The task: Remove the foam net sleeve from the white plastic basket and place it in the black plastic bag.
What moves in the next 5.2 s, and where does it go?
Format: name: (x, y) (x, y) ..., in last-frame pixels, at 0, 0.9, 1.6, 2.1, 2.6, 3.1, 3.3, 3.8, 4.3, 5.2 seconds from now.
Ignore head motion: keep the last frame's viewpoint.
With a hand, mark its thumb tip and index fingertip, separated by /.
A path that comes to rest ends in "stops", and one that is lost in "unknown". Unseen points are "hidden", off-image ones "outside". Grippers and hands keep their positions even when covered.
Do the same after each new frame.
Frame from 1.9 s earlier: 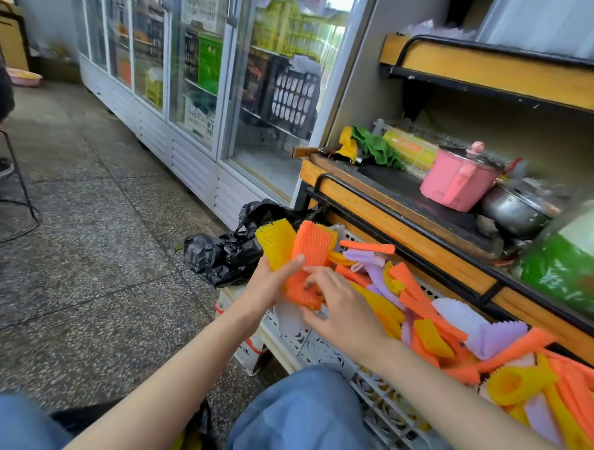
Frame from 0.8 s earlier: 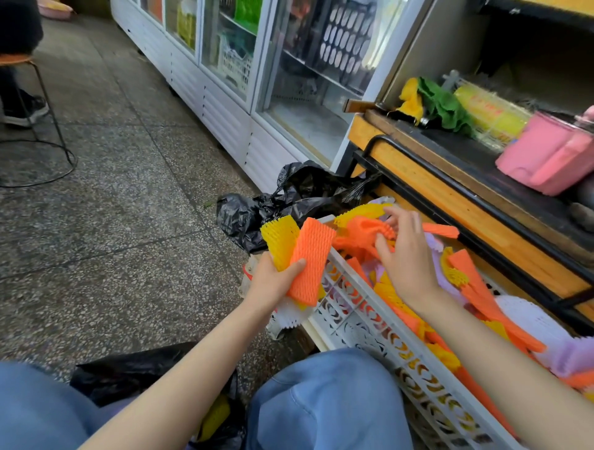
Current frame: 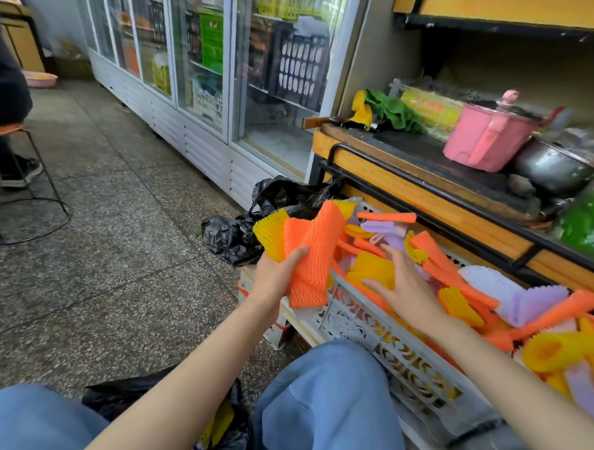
black plastic bag: (148, 399) (148, 399) (148, 399) (152, 409) (190, 347) (195, 318) (195, 317) (180, 316) (185, 321) (291, 283)
bunch of orange, yellow and white foam sleeves: (299, 255) (280, 282) (204, 320) (180, 411) (234, 295) (204, 352) (199, 315) (193, 351) (192, 347) (242, 314)
left hand: (306, 245)/(299, 241) (282, 280)/(261, 274) (185, 346)/(180, 326) (122, 365)/(120, 362) (175, 308)/(174, 318) (160, 330)/(166, 337) (155, 328)/(161, 332) (158, 319)/(162, 323) (173, 332)/(170, 329) (381, 269)/(381, 249)
right hand: (359, 280)/(376, 244) (316, 279)/(321, 263) (200, 333)/(223, 310) (187, 415)/(198, 380) (238, 300)/(256, 279) (213, 355)/(212, 325) (208, 321)/(215, 297) (200, 348)/(210, 332) (205, 341)/(205, 327) (432, 286)/(450, 263)

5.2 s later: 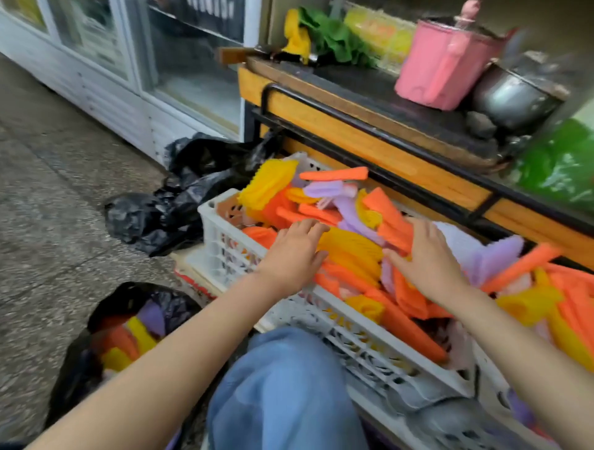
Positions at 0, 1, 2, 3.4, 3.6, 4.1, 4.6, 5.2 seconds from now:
black plastic bag: (121, 348) (121, 348) (121, 348) (121, 348) (49, 337) (21, 402) outside outside
bunch of orange and yellow foam sleeves: (371, 246) (404, 214) (335, 237) (189, 322) (172, 345) (217, 393) outside (169, 443)
left hand: (328, 245)/(328, 219) (350, 212)/(350, 197) (342, 231)/(331, 216) (195, 347)/(188, 326) (186, 383)/(178, 375) (213, 363)/(217, 365) (195, 383)/(197, 393) (170, 386)/(168, 389)
right hand: (387, 255)/(406, 225) (431, 219)/(448, 212) (407, 291)/(415, 282) (216, 351)/(245, 312) (204, 374)/(233, 335) (239, 409)/(264, 368) outside/(275, 407) (212, 448)/(231, 402)

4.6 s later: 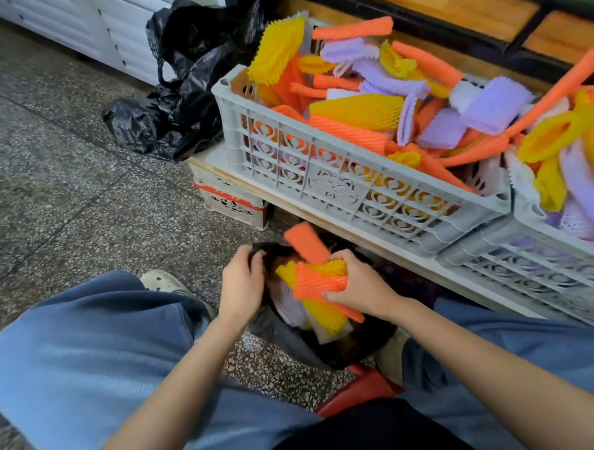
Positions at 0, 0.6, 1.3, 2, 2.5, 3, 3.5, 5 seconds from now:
black plastic bag: (316, 311) (286, 330) (285, 329) (294, 324) (329, 320) (332, 296) (317, 301) (317, 301)
bunch of orange and yellow foam sleeves: (316, 281) (273, 291) (266, 288) (319, 297) stops
left hand: (257, 252)/(260, 260) (233, 263)/(233, 264) (245, 265)/(246, 261) (261, 269)/(263, 265) (316, 283)/(319, 281) (302, 250)/(301, 258) (333, 226)/(329, 214) (353, 94)/(353, 96)
right hand: (321, 294)/(328, 261) (281, 299)/(286, 269) (260, 310)/(266, 279) (334, 322)/(331, 314) (400, 297)/(405, 298) (419, 261)/(417, 260) (414, 272)/(411, 255) (376, 118)/(357, 100)

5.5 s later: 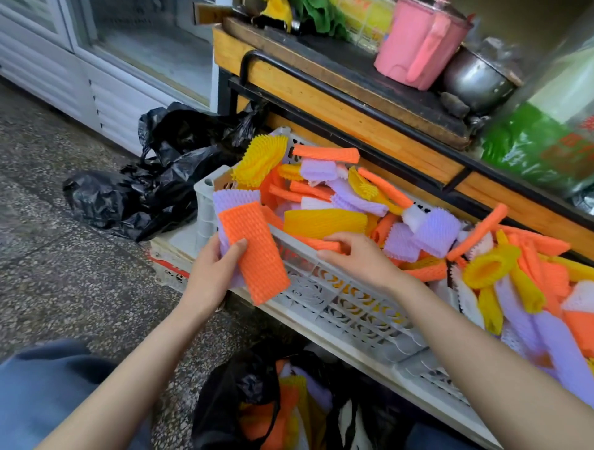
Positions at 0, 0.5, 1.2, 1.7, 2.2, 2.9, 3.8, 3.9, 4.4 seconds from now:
black plastic bag: (269, 399) (269, 399) (269, 399) (269, 399) (269, 399) (269, 399) (269, 399) (269, 399) outside
bunch of orange, purple and yellow foam sleeves: (251, 246) (259, 253) (262, 267) (269, 262) (269, 263) (309, 362) (305, 377) (310, 378) (311, 364)
left hand: (248, 238)/(250, 234) (248, 239)/(261, 244) (261, 265)/(265, 257) (267, 257)/(275, 251) (269, 261)/(272, 253) (317, 376)/(296, 350) (315, 389)/(287, 356) (316, 385)/(292, 353) (322, 382)/(302, 343)
right hand: (319, 252)/(323, 246) (279, 260)/(285, 248) (345, 233)/(353, 213) (349, 252)/(349, 233) (354, 214)/(361, 204) (313, 389)/(315, 375) (334, 430)/(337, 426) (337, 428)/(332, 436) (338, 421)/(341, 430)

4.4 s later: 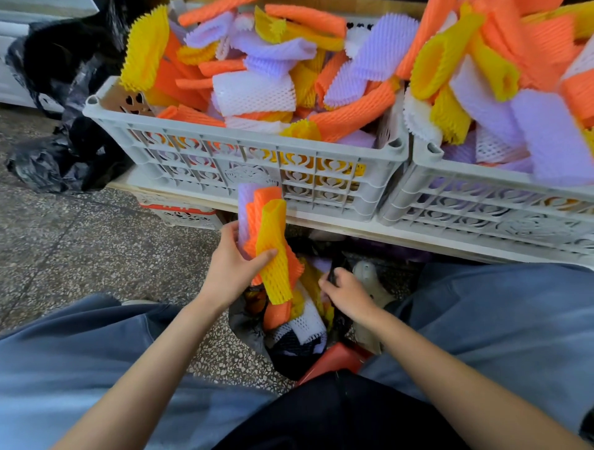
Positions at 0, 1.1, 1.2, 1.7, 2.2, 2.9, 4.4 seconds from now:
black plastic bag: (292, 320) (294, 301) (294, 296) (294, 293) (308, 279) stops
bunch of orange, purple and yellow foam sleeves: (267, 239) (332, 292) (323, 287) stops
bunch of yellow, purple and orange foam sleeves: (459, 70) (459, 70) (459, 70) (459, 70) (459, 70) (464, 45) (289, 30)
left hand: (280, 251)/(255, 225) (330, 294)/(343, 270) (316, 293)/(334, 271) (335, 310)/(347, 297) (366, 183)/(372, 170) (423, 51)/(409, 55) (281, 33)/(274, 47)
right hand: (322, 278)/(324, 284) (364, 273)/(358, 282) (367, 270)/(360, 277) (372, 264)/(368, 268) (418, 194)/(413, 179) (490, 82)/(503, 70) (394, 21)/outside

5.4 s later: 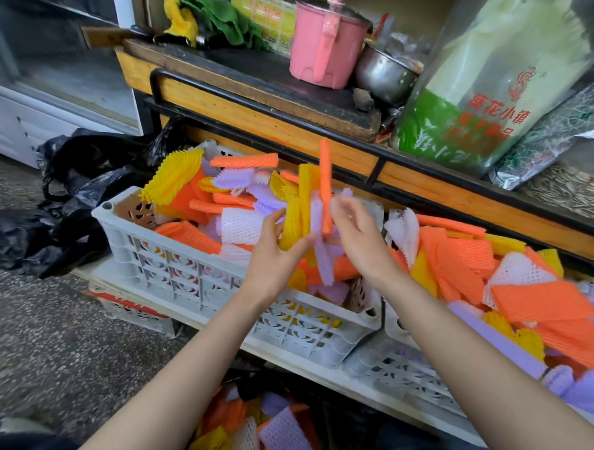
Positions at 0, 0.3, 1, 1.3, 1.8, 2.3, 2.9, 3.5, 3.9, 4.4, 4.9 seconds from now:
black plastic bag: (260, 418) (260, 418) (260, 418) (260, 418) (260, 418) (260, 418) outside (245, 449) outside (243, 448) (246, 438)
bunch of yellow, purple and orange foam sleeves: (311, 213) (298, 217) (255, 216) (254, 221) (275, 232) (254, 288) (264, 362) (232, 413) (208, 391) (197, 411) (241, 418)
left hand: (318, 235)/(294, 215) (297, 232)/(283, 220) (263, 223)/(241, 212) (259, 224)/(236, 215) (280, 241)/(265, 230) (213, 324)/(239, 318) (211, 424)/(212, 390) (161, 408)/(155, 422) (157, 416)/(159, 422) (162, 409)/(160, 413) (239, 363)/(242, 356)
right hand: (327, 201)/(322, 199) (312, 211)/(312, 199) (306, 224)/(319, 210) (330, 234)/(349, 224) (304, 254)/(313, 234) (236, 361)/(282, 281) (256, 399)/(280, 356) (241, 445)/(254, 396) (213, 403)/(231, 370) (208, 422)/(200, 392) (317, 349)/(308, 327)

